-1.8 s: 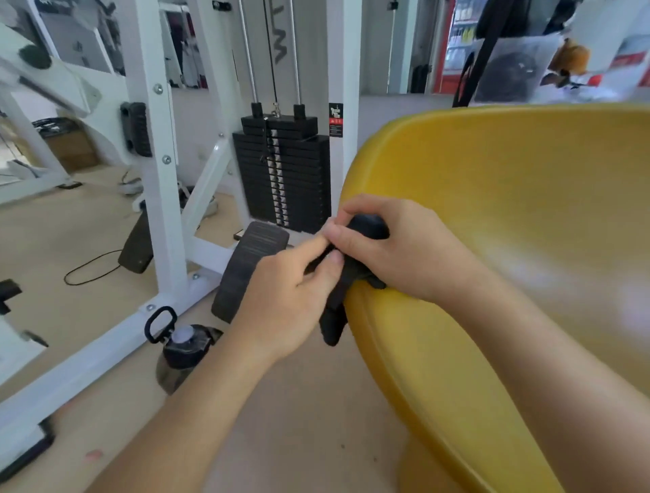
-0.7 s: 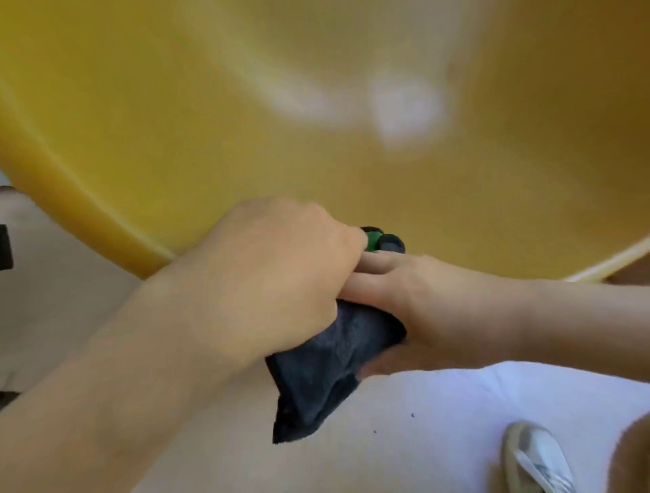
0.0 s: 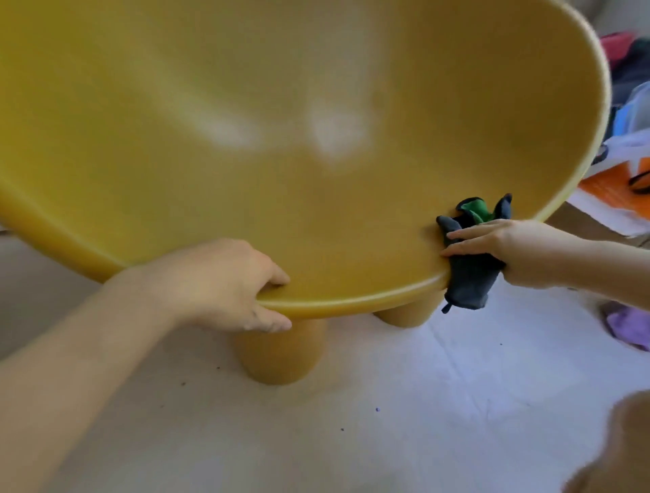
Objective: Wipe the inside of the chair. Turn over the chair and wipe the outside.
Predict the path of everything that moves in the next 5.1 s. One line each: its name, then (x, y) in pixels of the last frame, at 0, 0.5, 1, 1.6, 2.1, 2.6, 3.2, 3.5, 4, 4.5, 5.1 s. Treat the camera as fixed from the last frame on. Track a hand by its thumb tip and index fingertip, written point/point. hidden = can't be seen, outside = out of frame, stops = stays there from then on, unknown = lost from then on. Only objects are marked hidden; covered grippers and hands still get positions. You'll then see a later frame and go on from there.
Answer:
yellow plastic chair: (305, 152) (305, 152) (305, 152) (305, 152) (305, 152) (305, 152) (305, 152) (305, 152) (392, 204) (388, 253) (377, 207)
dark gray and green cloth: (474, 254) (566, 183) (633, 205) (520, 262) (457, 259) (333, 262) (236, 258) (270, 293) outside outside outside
left hand: (297, 325)/(297, 276) (558, 140)/(534, 133) (515, 153)/(548, 153) (406, 209)/(417, 179) (488, 201)/(472, 157) (87, 187)/(110, 188) outside/(60, 170) outside/(62, 189) unknown
right hand: (500, 257)/(433, 251) outside/(549, 117) outside/(624, 181) (599, 156)/(512, 201) (472, 194)/(428, 136) (317, 191)/(281, 178) (101, 294)/(158, 284) (145, 327)/(176, 312) outside/(643, 372) outside outside

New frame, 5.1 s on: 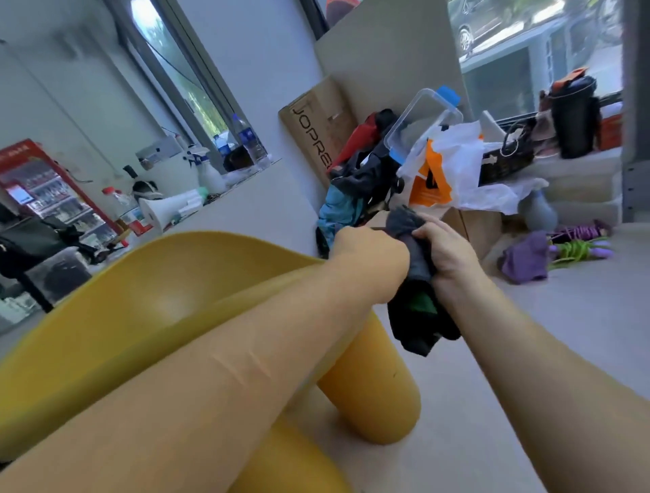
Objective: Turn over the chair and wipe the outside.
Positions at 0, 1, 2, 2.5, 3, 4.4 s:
yellow plastic chair: (213, 346) (232, 356) (230, 344) (251, 333) (251, 337) (254, 331)
dark gray and green cloth: (416, 285) (365, 325) (368, 290) (363, 273) (345, 262) (347, 269)
left hand: (382, 266)/(388, 267) (388, 241)/(385, 253) (364, 211)/(359, 224) (355, 215)/(360, 209) (319, 213)/(346, 208) (296, 208)/(316, 204)
right hand: (413, 237)/(407, 215) (381, 283)/(372, 284) (385, 261)/(383, 257) (382, 251)/(384, 245) (360, 232)/(374, 215) (348, 242)/(363, 223)

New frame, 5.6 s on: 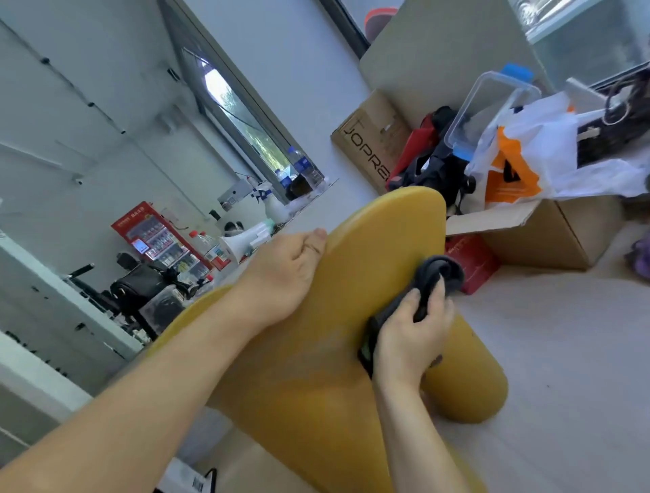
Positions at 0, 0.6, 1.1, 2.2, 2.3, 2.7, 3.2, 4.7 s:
yellow plastic chair: (325, 341) (339, 334) (326, 323) (310, 366) (314, 354) (311, 343) (283, 356) (310, 345)
dark gray and green cloth: (406, 308) (387, 355) (396, 331) (405, 206) (400, 240) (399, 243) (375, 284) (299, 292)
left hand: (329, 225)/(317, 269) (323, 224)/(327, 244) (334, 210)/(349, 208) (325, 211)/(301, 262) (326, 202)/(306, 252) (318, 210)/(307, 253) (259, 272)/(273, 296) (273, 272)/(302, 265)
right hand: (415, 281)/(432, 265) (416, 337)/(424, 344) (410, 309)/(423, 304) (396, 180)/(408, 158) (386, 220)/(398, 201) (397, 220)/(410, 204) (358, 258)/(375, 233) (289, 263)/(297, 225)

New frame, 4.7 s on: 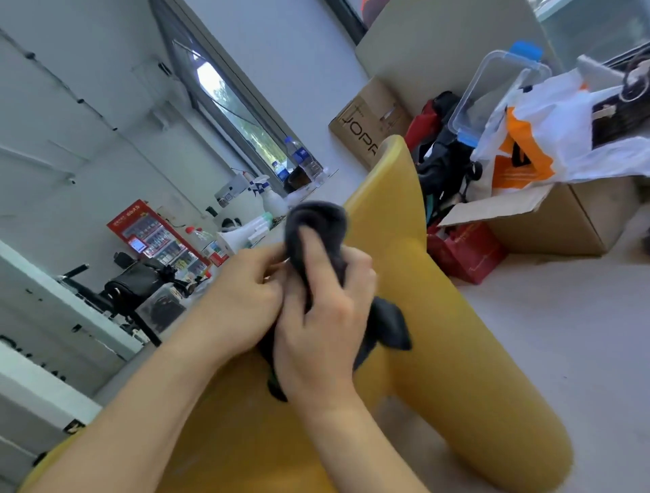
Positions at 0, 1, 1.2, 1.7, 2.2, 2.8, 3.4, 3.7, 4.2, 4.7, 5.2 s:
yellow plastic chair: (335, 351) (325, 365) (329, 366) (334, 367) (333, 364) (330, 354) (324, 368) (325, 366) (325, 365) (317, 375) (314, 373)
dark gray and green cloth: (323, 290) (362, 345) (347, 299) (341, 303) (349, 336) (323, 382) (372, 364) (377, 350) (396, 349) (380, 374) (384, 361)
left hand: (292, 268)/(325, 260) (272, 282)/(290, 265) (299, 255)/(326, 253) (273, 273)/(298, 272) (274, 275)/(289, 254) (280, 265)/(291, 244) (287, 257)/(293, 236) (290, 258)/(296, 236) (293, 250)/(304, 235) (266, 279)/(260, 317) (266, 273)/(244, 320)
right hand: (311, 256)/(319, 214) (342, 315)/(366, 289) (322, 285)/(329, 247) (312, 281)/(318, 251) (310, 289)/(315, 307) (309, 301)/(325, 325) (389, 293)/(386, 309) (386, 294)/(402, 281) (388, 307)/(408, 288) (394, 334)/(410, 324) (400, 326)/(417, 315)

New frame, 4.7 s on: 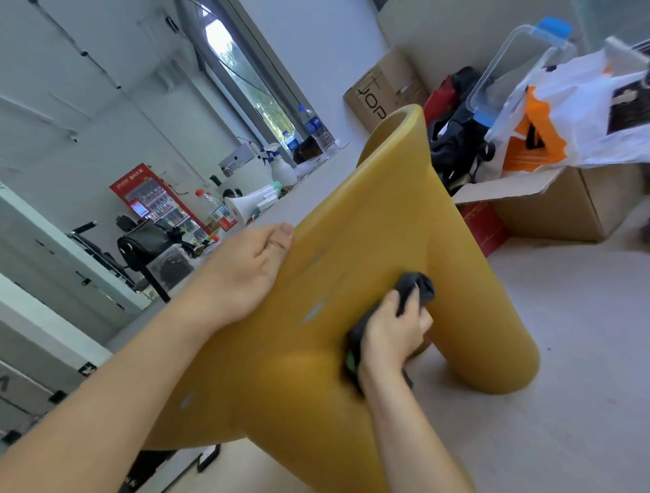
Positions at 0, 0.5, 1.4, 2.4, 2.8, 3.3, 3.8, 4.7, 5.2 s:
yellow plastic chair: (335, 310) (333, 309) (331, 310) (338, 309) (324, 328) (325, 326) (321, 326) (307, 336) (325, 322)
dark gray and green cloth: (384, 325) (388, 314) (395, 300) (354, 290) (347, 278) (325, 305) (267, 390) (351, 338) (382, 234)
left hand: (298, 221)/(284, 261) (296, 217)/(272, 259) (285, 241)/(296, 247) (275, 266)/(284, 222) (319, 205)/(326, 210) (294, 233)/(305, 210) (296, 225)/(310, 208) (282, 255)/(296, 219) (358, 171)/(362, 195)
right hand: (400, 291)/(414, 284) (406, 283)/(421, 277) (402, 265)/(421, 251) (336, 257)/(356, 224) (322, 237)/(341, 206) (307, 260)/(330, 229) (229, 380)/(250, 334) (340, 303)/(351, 276) (370, 192)/(376, 157)

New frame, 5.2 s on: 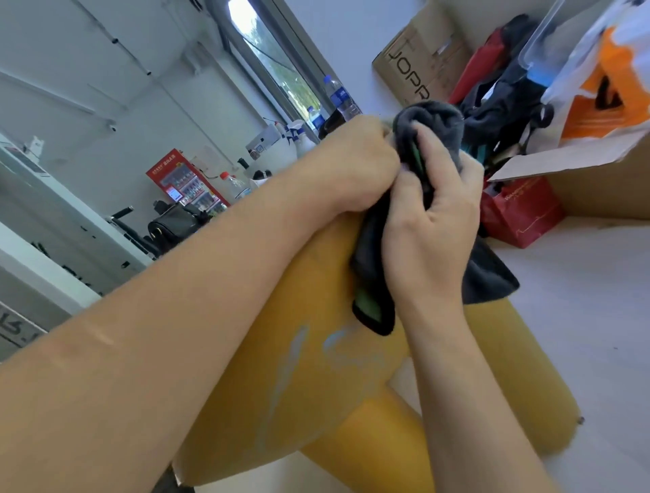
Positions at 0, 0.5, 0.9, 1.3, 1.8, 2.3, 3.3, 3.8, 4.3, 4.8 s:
yellow plastic chair: (350, 320) (357, 311) (358, 313) (365, 317) (334, 344) (334, 344) (334, 344) (334, 344) (334, 344) (336, 327)
dark gray and green cloth: (421, 219) (433, 188) (453, 281) (442, 308) outside (605, 436) (538, 476) (584, 401) (546, 377) (430, 275)
left hand: (391, 141)/(396, 172) (386, 172)/(405, 151) (382, 168)/(389, 136) (385, 178)/(414, 152) (597, 359)/(530, 306) (493, 339)/(520, 358) (482, 338)/(524, 364) (508, 354)/(472, 337) (545, 349)/(506, 308) (367, 209)/(360, 199)
right hand: (407, 167)/(415, 121) (386, 150)/(378, 112) (425, 234)/(439, 187) (434, 290)/(456, 250) (571, 324)/(525, 275) outside/(609, 333) (579, 439)/(519, 364) (575, 337)/(532, 326) (519, 329)/(497, 286) (396, 246)/(424, 200)

